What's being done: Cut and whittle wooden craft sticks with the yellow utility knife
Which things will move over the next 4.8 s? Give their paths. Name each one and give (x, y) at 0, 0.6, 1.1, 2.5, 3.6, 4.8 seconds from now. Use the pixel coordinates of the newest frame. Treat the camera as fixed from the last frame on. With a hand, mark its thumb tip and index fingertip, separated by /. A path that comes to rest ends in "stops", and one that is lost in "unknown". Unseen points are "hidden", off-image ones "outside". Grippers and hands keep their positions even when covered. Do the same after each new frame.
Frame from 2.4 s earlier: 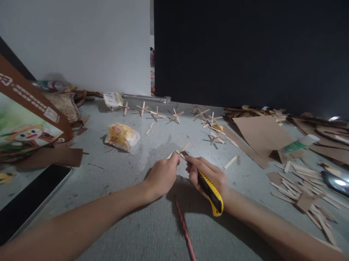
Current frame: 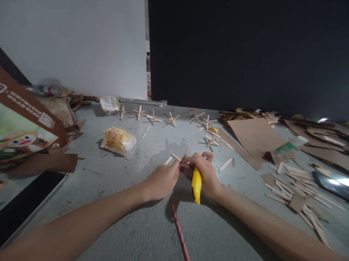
yellow and black utility knife: (196, 182) (192, 183) (212, 181) (208, 190) (204, 188) (201, 175)
wooden craft stick: (183, 157) (178, 154) (171, 150) (181, 157) (180, 156) (172, 151)
left hand: (179, 170)/(184, 166) (177, 164)/(179, 169) (173, 154)/(173, 165) (171, 171)/(178, 172) (171, 169)/(178, 170) (172, 158)/(174, 166)
right hand: (185, 163)/(182, 164) (183, 165)/(182, 168) (196, 165)/(186, 162) (193, 169)/(180, 165) (191, 168)/(179, 164) (181, 164)/(175, 157)

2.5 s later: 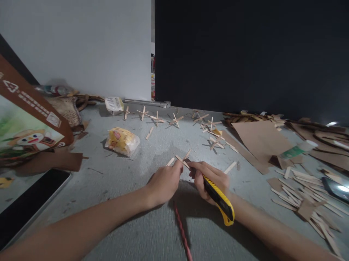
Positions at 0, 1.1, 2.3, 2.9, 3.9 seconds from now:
yellow and black utility knife: (213, 194) (210, 191) (206, 178) (204, 181) (213, 164)
wooden craft stick: (184, 158) (184, 157) (176, 152) (177, 151) (180, 154)
left hand: (175, 173)/(181, 174) (175, 171)/(182, 171) (176, 159)/(178, 168) (180, 155)/(175, 169) (184, 157)/(177, 172)
right hand: (198, 171)/(185, 166) (195, 170)/(183, 166) (185, 165)/(180, 159) (183, 170)/(183, 162) (193, 159)/(189, 158)

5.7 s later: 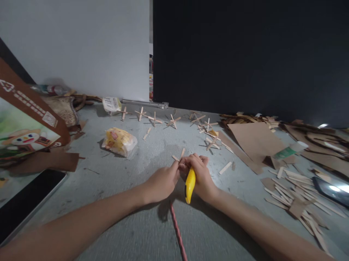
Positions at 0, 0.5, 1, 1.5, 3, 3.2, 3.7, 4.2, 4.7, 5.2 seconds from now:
yellow and black utility knife: (190, 183) (196, 181) (214, 179) (212, 177) (195, 185) (194, 185) (190, 184) (193, 185) (199, 176) (200, 176)
left hand: (180, 171)/(184, 167) (180, 166)/(180, 173) (178, 162)/(178, 171) (179, 163)/(180, 172) (182, 168)/(181, 178) (181, 169)/(182, 178) (181, 169)/(182, 178) (179, 160)/(177, 171) (184, 166)/(183, 176) (183, 161)/(176, 174)
right hand: (183, 164)/(181, 169) (186, 162)/(185, 165) (197, 164)/(187, 163) (194, 163)/(186, 163) (185, 165)/(181, 165) (185, 165)/(182, 167) (185, 166)/(182, 168) (184, 166)/(181, 169) (188, 158)/(187, 152) (186, 160)/(188, 163)

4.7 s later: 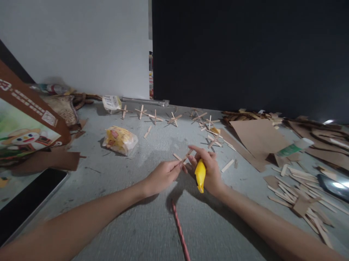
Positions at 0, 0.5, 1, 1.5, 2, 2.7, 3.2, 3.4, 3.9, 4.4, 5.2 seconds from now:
yellow and black utility knife: (200, 174) (202, 175) (201, 176) (204, 176) (205, 175) (196, 185) (214, 181) (207, 181) (205, 185) (205, 187) (203, 193)
wooden craft stick: (185, 157) (186, 162) (184, 162) (186, 163) (185, 161) (176, 158) (173, 156) (174, 158) stops
left hand: (186, 164)/(185, 175) (184, 160)/(177, 173) (183, 160)/(177, 172) (184, 163)/(181, 175) (185, 159)/(180, 167) (180, 153)/(176, 158) (182, 164)/(174, 144) (182, 169)/(178, 149) (180, 169)/(178, 152) stops
right hand: (190, 156)/(188, 150) (187, 158)/(189, 161) (186, 160)/(187, 163) (189, 158)/(190, 164) (189, 157)/(190, 164) (183, 168)/(183, 167) (198, 166)/(188, 161) (192, 166)/(182, 162) (190, 168)/(180, 163) (189, 169)/(179, 165) (188, 175)/(177, 167)

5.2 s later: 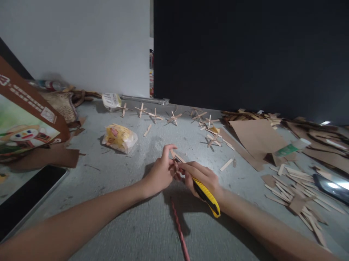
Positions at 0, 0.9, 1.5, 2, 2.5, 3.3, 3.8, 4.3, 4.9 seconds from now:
yellow and black utility knife: (202, 191) (205, 167) (209, 176) (207, 179) (205, 183) (203, 183) (208, 177) (205, 182) (205, 179)
wooden craft stick: (174, 158) (181, 157) (179, 150) (179, 151) (180, 152) (179, 152) (178, 152) (180, 153) (175, 146)
left hand: (181, 167)/(178, 152) (180, 157)/(178, 164) (177, 157)/(178, 164) (176, 158)/(177, 165) (167, 168)/(176, 165) (166, 167)/(176, 165) (167, 166)/(175, 165) (166, 169)/(176, 166) (171, 153)/(173, 160)
right hand: (187, 173)/(176, 165) (187, 159)/(182, 153) (194, 163)/(188, 158) (193, 165)/(186, 160) (186, 170)/(183, 164) (187, 169)/(183, 165) (191, 161)/(185, 161) (185, 168)/(183, 166) (191, 164)/(186, 158)

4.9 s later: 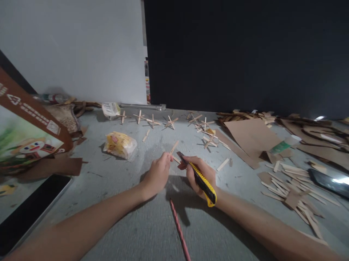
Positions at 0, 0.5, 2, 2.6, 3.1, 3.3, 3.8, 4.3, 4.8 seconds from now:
yellow and black utility knife: (201, 180) (200, 179) (201, 176) (198, 176) (204, 168) (206, 167) (215, 172) (204, 163) (199, 169)
wooden craft stick: (173, 149) (177, 151) (177, 151) (176, 152) (177, 150) (178, 150) (169, 150) (180, 160) (176, 158)
left hand: (169, 156)/(172, 163) (170, 160)/(174, 165) (167, 165)/(174, 163) (166, 166)/(174, 164) (168, 164)/(175, 163) (171, 162)/(177, 163) (167, 157)/(170, 153) (174, 158)/(178, 161) (176, 157)/(177, 153)
right hand: (187, 166)/(183, 160) (185, 166)/(181, 160) (187, 162)/(182, 159) (182, 161)/(180, 160) (190, 156)/(183, 156) (192, 156)/(185, 156) (199, 158)/(193, 158) (189, 154)/(187, 148) (182, 163)/(181, 154)

